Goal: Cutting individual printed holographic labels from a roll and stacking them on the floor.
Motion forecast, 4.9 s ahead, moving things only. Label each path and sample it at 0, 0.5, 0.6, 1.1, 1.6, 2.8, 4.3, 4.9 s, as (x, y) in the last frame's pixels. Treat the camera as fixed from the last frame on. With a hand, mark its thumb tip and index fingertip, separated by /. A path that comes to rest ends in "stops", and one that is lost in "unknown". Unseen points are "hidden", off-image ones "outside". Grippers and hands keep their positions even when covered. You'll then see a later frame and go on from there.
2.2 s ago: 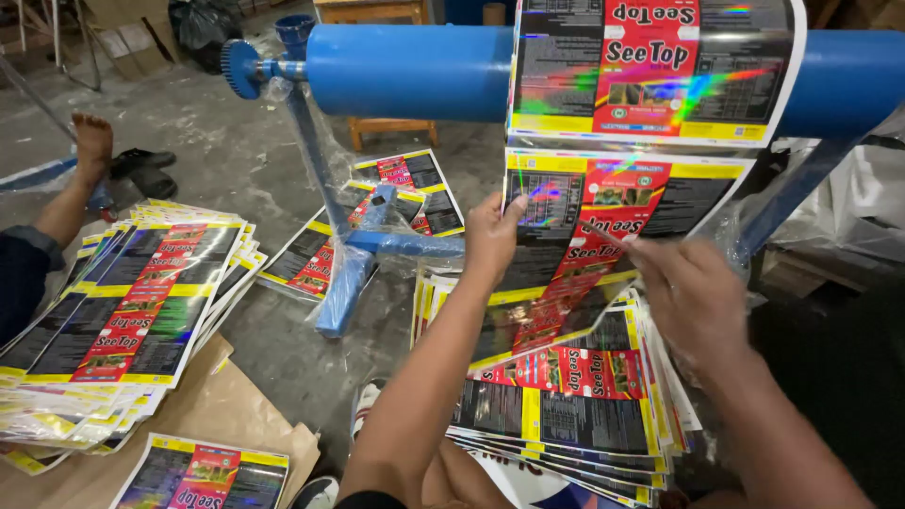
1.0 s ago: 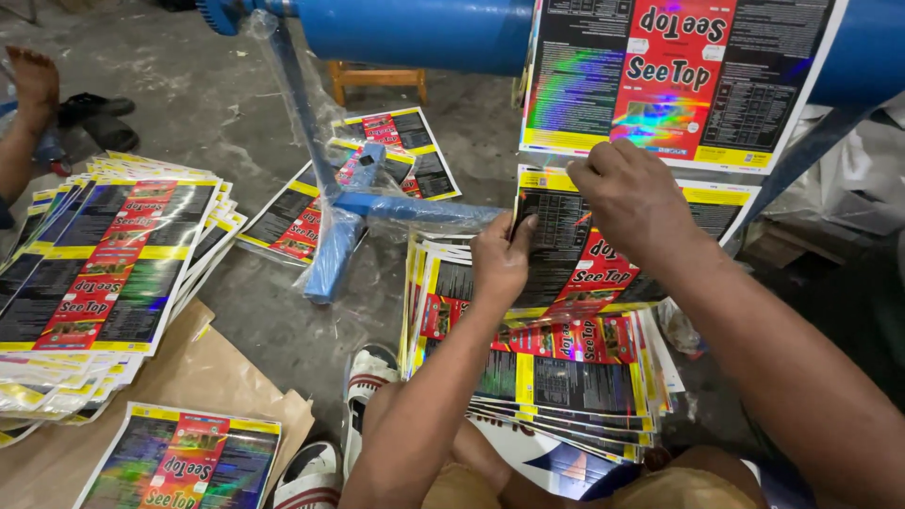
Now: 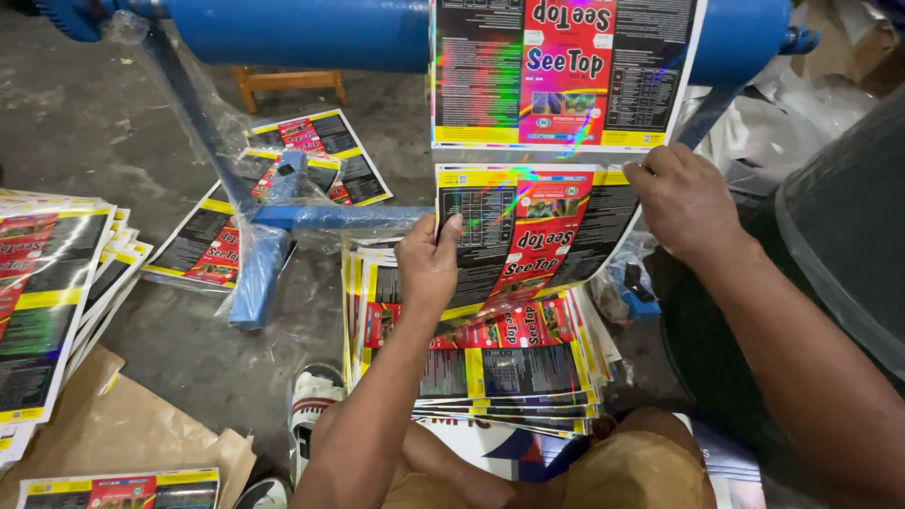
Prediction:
roll of holographic labels: (566, 68) (565, 56) (565, 56) (565, 56) (565, 56) (572, 45) (577, 70) (578, 94)
metal cutting blade: (617, 165) (666, 169) (682, 179) (577, 302) (523, 362) (642, 332) (474, 179) (520, 195)
SeeTop label sheet: (537, 247) (548, 247) (548, 252) (454, 283) (481, 304) (492, 354) stops
SeeTop label sheet: hidden hidden hidden hidden hidden (577, 183) (539, 268) (544, 275)
left hand: (458, 217)/(454, 229) (453, 224)/(453, 235) (450, 226)/(447, 238) (354, 342)/(355, 339) (431, 364)/(434, 363) (460, 195)/(462, 166) (467, 246)/(463, 254) (468, 258)/(468, 272)
right hand: (647, 194)/(629, 169) (687, 206)/(678, 178) (699, 208)/(692, 182) (586, 323)/(587, 318) (535, 375)/(538, 366) (646, 357)/(651, 356) (514, 204)/(492, 183) (553, 223)/(536, 202)

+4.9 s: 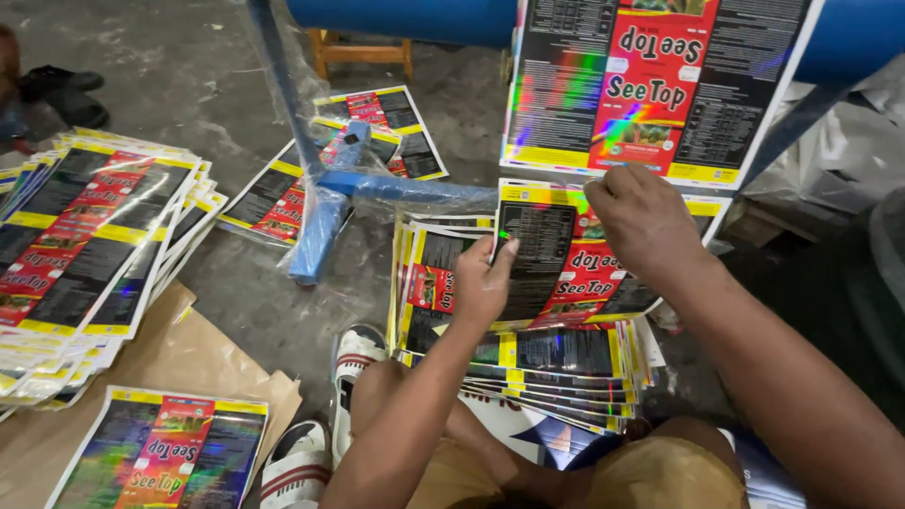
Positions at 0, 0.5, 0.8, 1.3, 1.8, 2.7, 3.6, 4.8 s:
roll of holographic labels: (653, 82) (637, 95) (634, 95) (619, 103) (619, 103) (670, 62) outside (647, 108)
metal cutting blade: (577, 184) (669, 198) (713, 204) (766, 227) (571, 322) hidden (658, 392) (535, 210)
SeeTop label sheet: (594, 266) (591, 264) (593, 266) (546, 266) (527, 311) (605, 358) stops
SeeTop label sheet: hidden hidden hidden hidden hidden (633, 149) (584, 240) (542, 297)
left hand: (515, 242)/(513, 256) (512, 248)/(508, 266) (509, 252)/(509, 261) (446, 279)/(448, 277) (467, 378)/(471, 380) (527, 145)/(525, 150) (535, 134)/(538, 135) (521, 243)/(517, 245)
right hand: (608, 215)/(593, 193) (696, 230)/(683, 205) (736, 236)/(726, 213) (792, 249)/(787, 243) (571, 347)/(575, 346) unknown

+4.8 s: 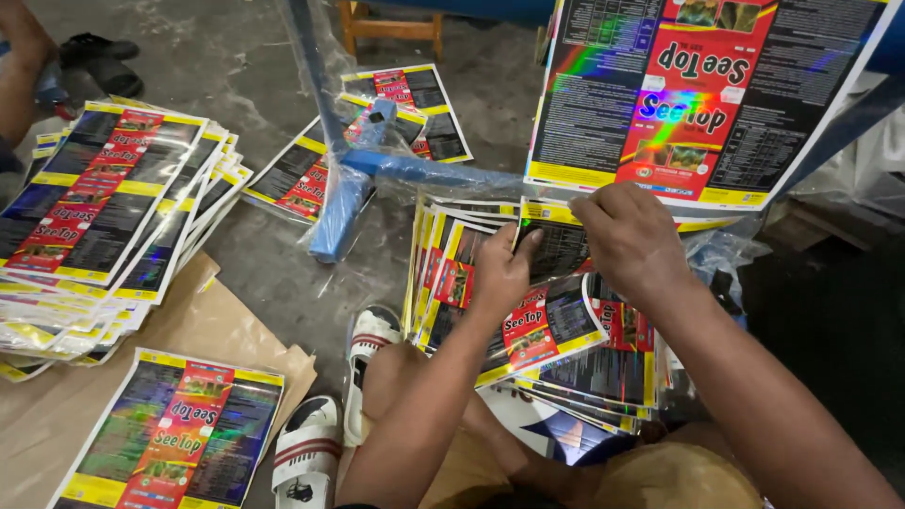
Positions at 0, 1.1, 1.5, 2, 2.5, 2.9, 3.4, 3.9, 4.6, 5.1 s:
roll of holographic labels: (690, 92) (694, 102) (720, 45) (720, 45) (720, 45) (720, 45) (723, 113) (760, 91) (768, 36) (733, 57)
metal cutting blade: (557, 199) (753, 232) (781, 236) (660, 314) (593, 357) (558, 380) (650, 397) (718, 395) (641, 191) (571, 157)
SeeTop label sheet: (559, 290) (619, 285) (624, 284) (554, 293) (540, 322) (645, 377) stops
SeeTop label sheet: hidden hidden hidden hidden hidden hidden (656, 174) (653, 237) (606, 254) (576, 276)
left hand: (539, 233)/(536, 235) (536, 242)/(539, 246) (537, 245)/(538, 248) (417, 277)/(420, 268) (480, 369)/(484, 371) (552, 122)/(519, 109) (550, 152)/(538, 171) (558, 215)/(562, 187) (556, 185)/(552, 196) (549, 213)/(550, 212)
right hand: (595, 227)/(579, 205) (774, 270)/(767, 242) (794, 271)/(793, 246) (750, 303)/(755, 309) (564, 392)/(568, 383) (575, 388)/(577, 386) (672, 411)/(667, 408) (739, 419)/(733, 411) (662, 213)/(660, 199) (603, 191)/(588, 169)

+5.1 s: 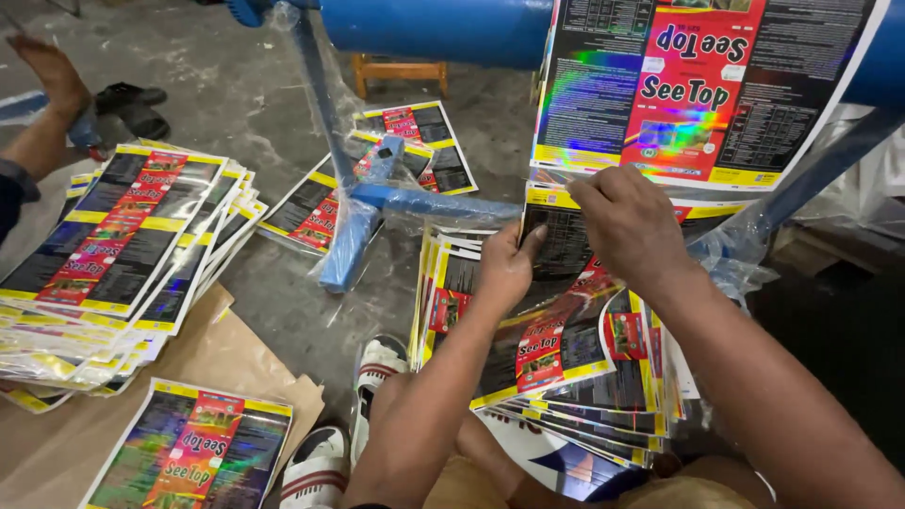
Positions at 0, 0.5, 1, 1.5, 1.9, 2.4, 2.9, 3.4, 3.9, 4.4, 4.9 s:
roll of holographic labels: (690, 85) (697, 98) (713, 101) (717, 101) (725, 99) (740, 97) (767, 123) (767, 123) (767, 123) (749, 64) (745, 63)
metal cutting blade: (559, 177) (606, 194) (649, 210) (672, 203) (691, 205) (746, 210) (804, 218) (637, 336) (561, 387) (631, 390) (718, 394)
SeeTop label sheet: (573, 290) (589, 304) (604, 311) (607, 312) (606, 306) (615, 300) (616, 300) (573, 318) (555, 359) stops
SeeTop label sheet: hidden hidden hidden hidden hidden hidden hidden hidden hidden (664, 144) (649, 209)
left hand: (544, 230)/(546, 229) (545, 234)/(547, 238) (542, 239)/(544, 246) (541, 239)/(541, 246) (543, 239)/(545, 241) (540, 240)/(546, 242) (533, 244)/(539, 245) (429, 340)/(435, 343) (526, 249)/(499, 237) (543, 166)/(543, 172) (538, 249)/(545, 227)
right hand: (590, 207)/(575, 187) (638, 228)/(622, 200) (684, 244)/(666, 210) (702, 239)/(687, 209) (721, 243)/(709, 211) (779, 251)/(769, 219) (822, 252)/(818, 229) (659, 360)/(662, 356) (579, 394)/(581, 396) unknown

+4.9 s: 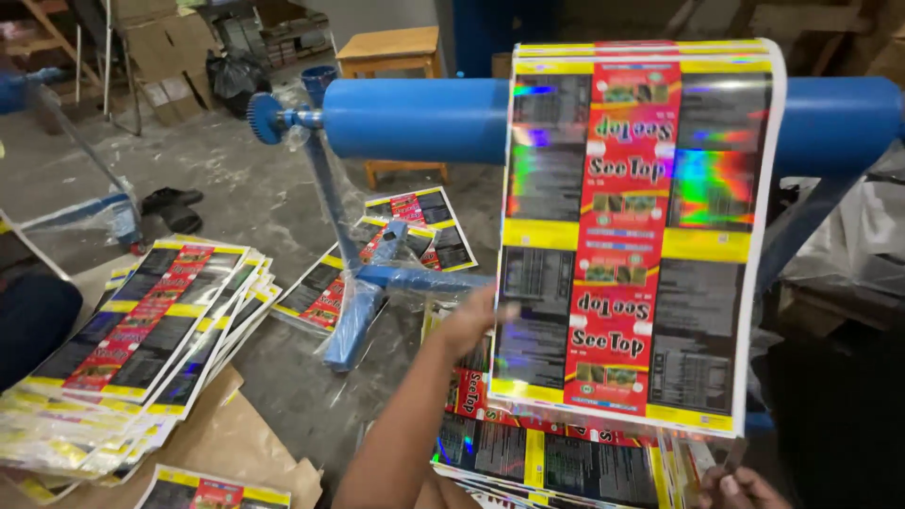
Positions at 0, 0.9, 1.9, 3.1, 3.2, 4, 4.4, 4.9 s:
roll of holographic labels: (636, 148) (610, 146) (609, 173) (647, 219) stops
metal cutting blade: (733, 458) (546, 231) (569, 250) (757, 266) (766, 269) (577, 426) (586, 430) (569, 460)
SeeTop label sheet: (617, 269) (574, 290) (581, 314) (604, 322) (602, 322) (541, 381) (498, 375) (534, 405)
left hand: (518, 311)/(525, 290) (521, 256)/(526, 264) (519, 282)/(517, 292) (519, 289)/(508, 317) (516, 291)/(507, 317) (390, 400)/(390, 402) (390, 422)/(384, 428) (514, 452)/(519, 462)
right hand: (721, 487)/(712, 479) (580, 250)/(566, 236) (600, 279)/(583, 255) (783, 295)/(773, 274) (789, 296)/(777, 274) (589, 445)/(597, 437) (588, 448)/(595, 444) (576, 478)/(584, 476)

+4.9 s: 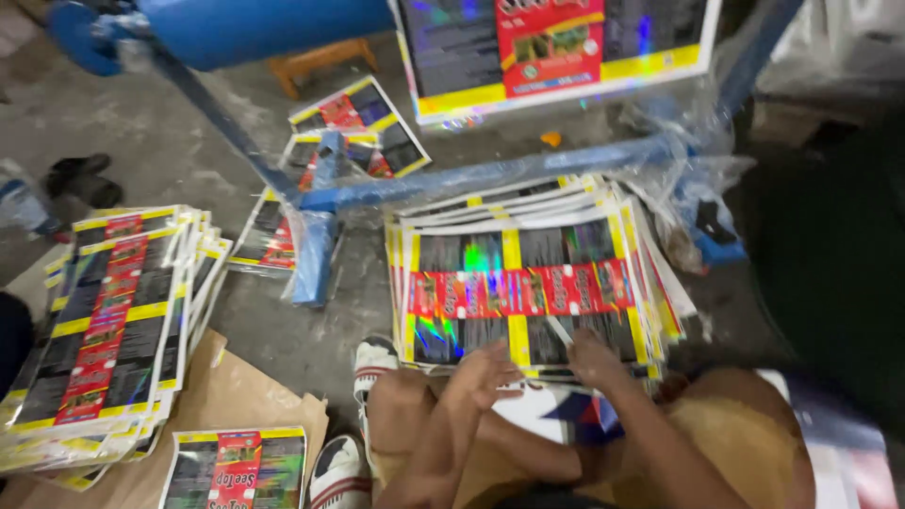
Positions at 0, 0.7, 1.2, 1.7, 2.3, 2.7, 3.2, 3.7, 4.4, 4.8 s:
roll of holographic labels: (554, 49) outside outside outside outside outside (585, 10) (588, 8) (599, 3) (599, 3)
metal cutting blade: (560, 332) (642, 327) (706, 301) (730, 286) (487, 121) (470, 145) (526, 152) (639, 137) (759, 117) (867, 132)
SeeTop label sheet: (516, 293) (519, 323) stops
SeeTop label sheet: hidden (586, 44) (585, 127) (571, 152) (542, 192) (543, 204) (557, 210) (571, 227) (581, 227) (521, 214)
left hand: (501, 342)/(509, 348) (458, 129)/(463, 120) (489, 235)/(487, 209) (460, 55)/(472, 62) (470, 157)/(465, 184) (475, 188)/(474, 193) (475, 203)/(476, 220) (474, 209)/(482, 220) (475, 210)/(475, 228) (415, 245)/(420, 234)
right hand: (569, 347)/(576, 343) (657, 352)/(652, 350) (716, 326)/(710, 315) (736, 317)/(728, 311) (528, 138)/(515, 128) (510, 155)/(494, 146) (572, 176)/(549, 152) (683, 173)/(662, 140) (799, 151)/(783, 131) (885, 158)/(893, 154)

